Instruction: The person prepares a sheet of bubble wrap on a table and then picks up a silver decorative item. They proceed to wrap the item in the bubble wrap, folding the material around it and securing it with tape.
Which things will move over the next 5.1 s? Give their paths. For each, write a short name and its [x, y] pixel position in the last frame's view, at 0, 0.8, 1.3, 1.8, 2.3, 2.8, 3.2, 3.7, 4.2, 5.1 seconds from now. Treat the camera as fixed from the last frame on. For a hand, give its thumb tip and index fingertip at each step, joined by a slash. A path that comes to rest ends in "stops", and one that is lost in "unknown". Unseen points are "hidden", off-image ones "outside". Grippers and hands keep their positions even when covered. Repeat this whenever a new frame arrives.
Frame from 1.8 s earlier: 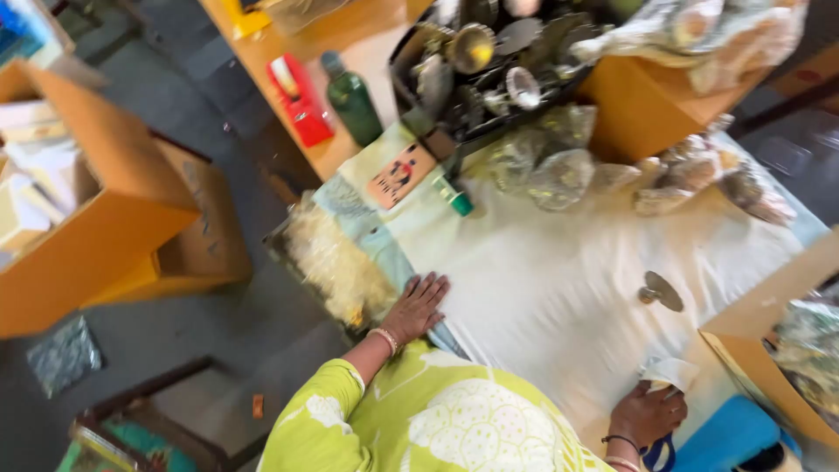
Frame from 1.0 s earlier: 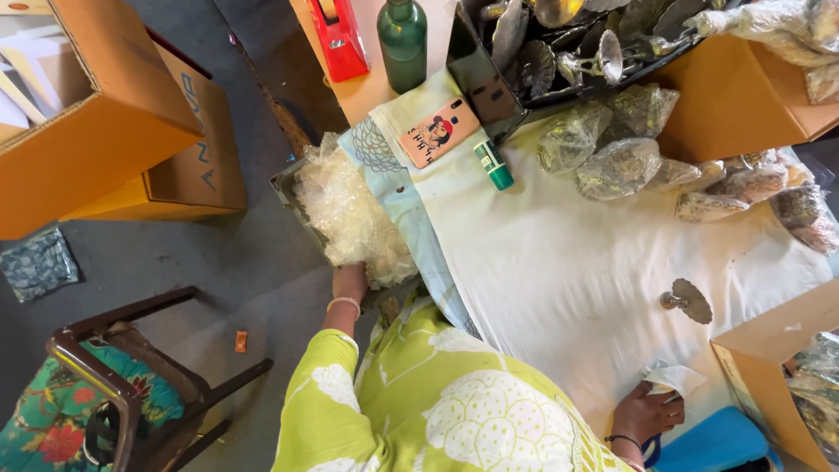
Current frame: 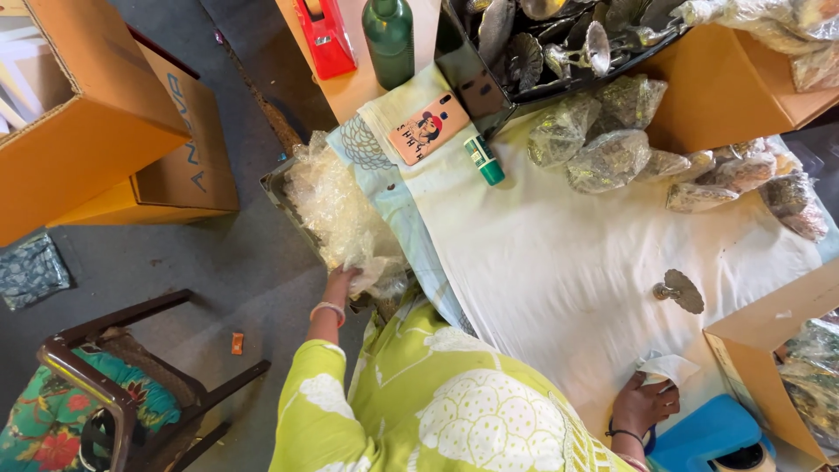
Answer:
clear bubble wrap sheet: [374, 273] [458, 247] [581, 309] [588, 312] [599, 319] [600, 314] [575, 324] [574, 313] [564, 318] [575, 315]
small white cloth: [669, 370] [669, 370] [669, 370] [669, 370] [669, 370] [669, 370] [669, 370] [669, 370] [642, 377] [644, 397]
left hand: [359, 268]/[362, 263] [452, 249]/[466, 241] [560, 284]/[547, 275] [566, 274]/[564, 276] [558, 274]/[556, 258] [545, 296]/[569, 275] [535, 299]/[574, 274] [521, 278]/[536, 269] [536, 327]/[575, 300] [536, 311]/[577, 281]
right hand: [639, 371]/[674, 377] [582, 328]/[626, 314] [613, 345]/[591, 341] [605, 340]/[630, 339] [648, 367]/[662, 373] [617, 367]/[657, 398] [621, 380]/[632, 381] [625, 364]/[624, 371] [625, 387]/[622, 388] [641, 337]/[636, 349]

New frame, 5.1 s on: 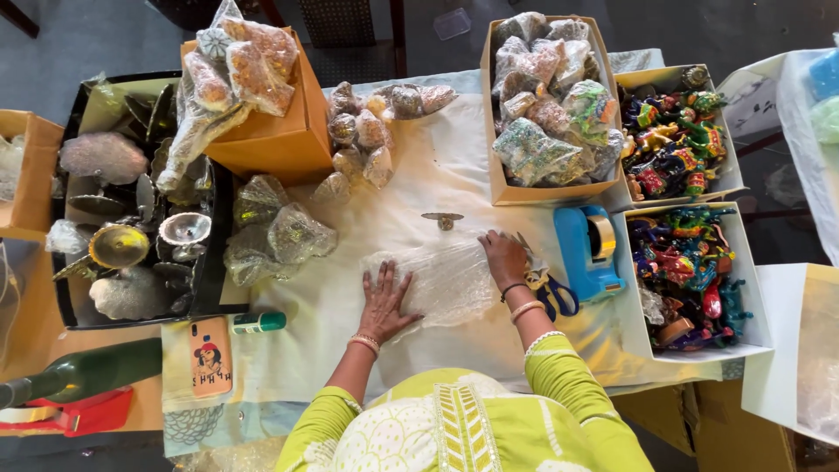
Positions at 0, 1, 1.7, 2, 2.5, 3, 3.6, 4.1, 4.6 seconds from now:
clear bubble wrap sheet: [439, 283] [441, 274] [415, 270] [407, 273] [403, 274] [403, 275] [387, 276] [378, 277] [386, 278]
left hand: [423, 315]/[410, 269] [396, 283]/[389, 252] [414, 293]/[405, 264] [437, 305]/[433, 262] [437, 309]/[432, 262] [436, 312]/[432, 264] [401, 333]/[400, 314] [401, 336]/[401, 317] [403, 334]/[399, 325]
right hand: [478, 237]/[489, 243] [543, 282]/[548, 282] [487, 297]/[490, 292] [463, 288]/[474, 285] [471, 284]/[477, 278] [491, 303]/[487, 286] [427, 288]/[426, 253] [427, 300]/[429, 246] [437, 311]/[428, 247]

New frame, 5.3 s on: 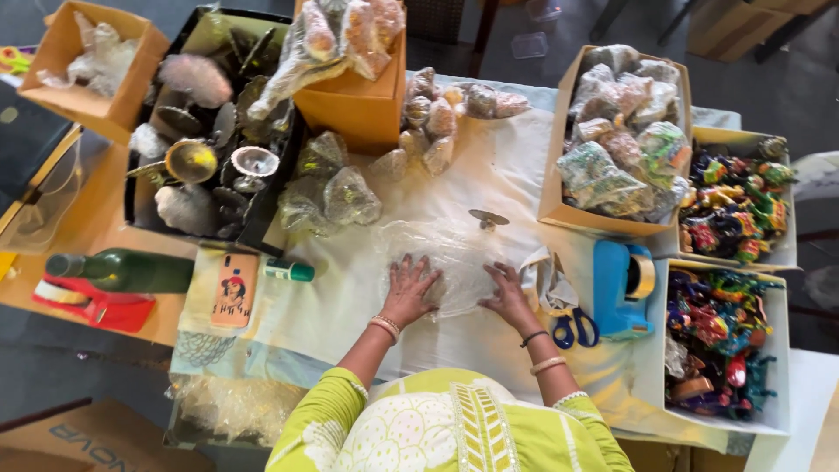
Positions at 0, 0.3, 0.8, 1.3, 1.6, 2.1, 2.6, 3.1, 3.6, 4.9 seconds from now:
small white cloth: [547, 279] [547, 279] [547, 279] [518, 271] [541, 279] stops
small metal disc with knob: [488, 219] [488, 219] [488, 219] [488, 219] [483, 221] [562, 236] [572, 242] stops
left hand: [437, 309]/[440, 271] [435, 310]/[441, 271] [439, 308]/[443, 272] [436, 307]/[449, 276] [437, 307]/[450, 278] [439, 309]/[453, 278] [444, 310]/[457, 275] [381, 237]/[383, 229] [225, 152]/[223, 149] [241, 89]/[234, 82]
right hand: [479, 307]/[485, 265] [534, 307]/[537, 296] [550, 321]/[576, 300] [530, 261]/[532, 244] [496, 224]/[493, 215] [577, 241]/[579, 233] [548, 257]/[552, 247] [464, 281]/[471, 250] [469, 276]/[471, 250] [473, 277]/[473, 253]

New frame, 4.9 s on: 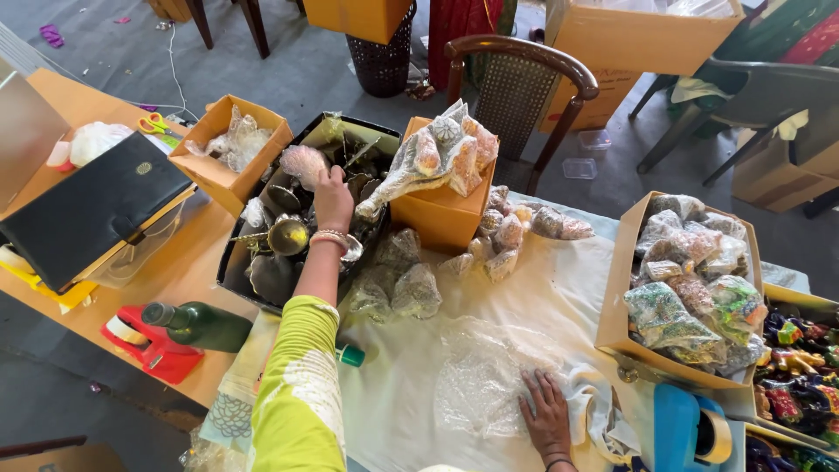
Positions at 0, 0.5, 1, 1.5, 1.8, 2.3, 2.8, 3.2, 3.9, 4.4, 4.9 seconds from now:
silver scalloped pedestal dish: hidden [350, 160] [328, 141] [299, 155] [309, 194] [376, 302] [515, 381] [539, 382] [537, 375] [564, 384] [571, 384]
left hand: [344, 182]/[340, 176] [359, 156]/[361, 153] [314, 135]/[309, 131] [264, 140]/[259, 150] [267, 192]/[263, 195] [329, 288]/[326, 285] [487, 365]/[486, 351] [550, 409]/[528, 355] [524, 388]/[527, 373] [545, 396]/[548, 382] [552, 399]/[558, 383]
right hand: [522, 397]/[526, 371] [518, 400]/[522, 377] [519, 404]/[523, 381] [519, 406]/[524, 381] [521, 406]/[525, 382] [517, 401]/[525, 377] [525, 416]/[536, 393] [530, 424]/[553, 407] outside/[630, 468] [557, 436]/[591, 405] [594, 431]/[572, 415]

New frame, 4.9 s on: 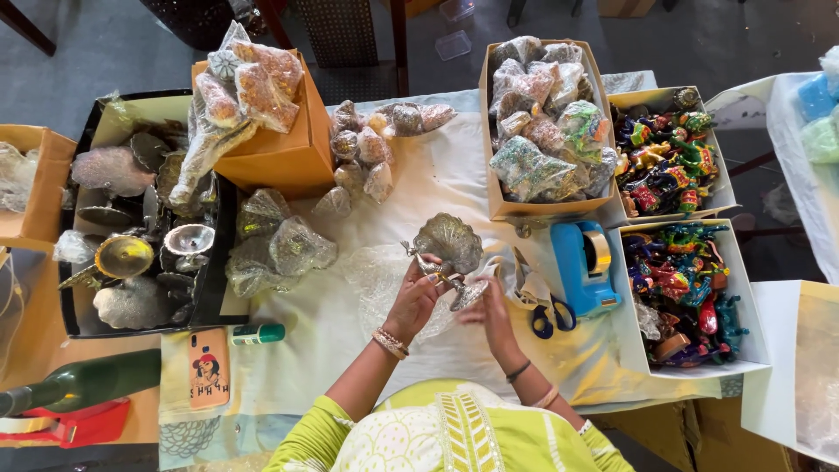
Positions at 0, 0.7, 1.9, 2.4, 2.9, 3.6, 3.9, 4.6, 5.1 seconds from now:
silver scalloped pedestal dish: [447, 256] [440, 250] [442, 243] [439, 243] [440, 245] [438, 243] [439, 245] [434, 245] [419, 249]
left hand: [435, 277]/[437, 261] [428, 272]/[430, 255] [426, 265]/[429, 250] [425, 267]/[428, 250] [430, 269]/[430, 251] [429, 269]/[428, 252] [435, 271]/[432, 254] [437, 274]/[433, 254] [415, 263]/[413, 252]
right hand: [490, 284]/[476, 279] [471, 302]/[494, 268] [471, 279]/[475, 277] [467, 285]/[470, 273] [468, 284]/[466, 263] [469, 284]/[472, 265] [477, 277]/[470, 262] [464, 280]/[462, 256] [507, 285]/[519, 261]

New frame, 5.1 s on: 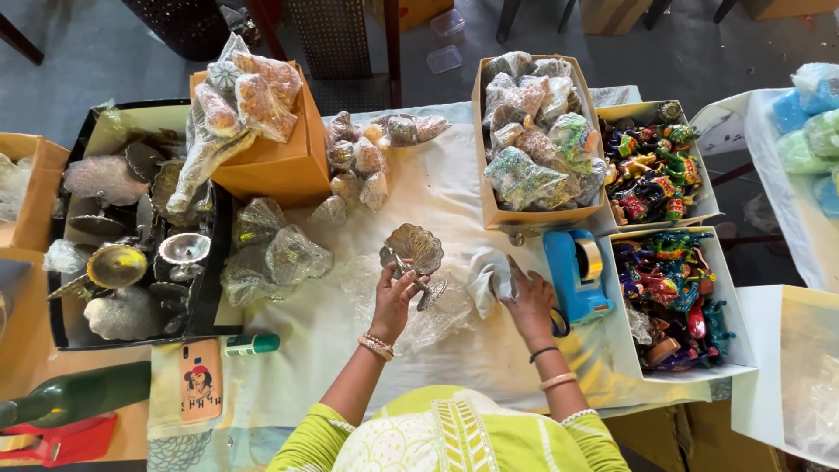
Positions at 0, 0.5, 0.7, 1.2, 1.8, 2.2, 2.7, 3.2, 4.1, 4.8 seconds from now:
silver scalloped pedestal dish: [414, 260] [427, 260] [430, 262] [446, 282] [451, 291] [452, 287] [456, 279] [436, 261] [421, 254] [421, 261]
small white cloth: [490, 279] [473, 265] [467, 277] [478, 246] [465, 232] [487, 269] [477, 251] [494, 239] [447, 311] [446, 312]
left hand: [411, 274]/[409, 263] [414, 268]/[415, 259] [418, 274]/[419, 264] [442, 286]/[425, 258] [451, 301]/[424, 252] [445, 294]/[451, 283] [453, 300]/[457, 278] [427, 276]/[430, 261] [419, 271]/[408, 257] [429, 274]/[423, 262]
right hand: [501, 295]/[513, 271] [460, 293]/[467, 284] [460, 278]/[465, 271] [452, 272]/[449, 253] [455, 267]/[440, 249] [477, 264]/[474, 248] [466, 250]/[457, 234] [509, 229]/[505, 235] [459, 280]/[448, 273] [459, 291]/[458, 269]

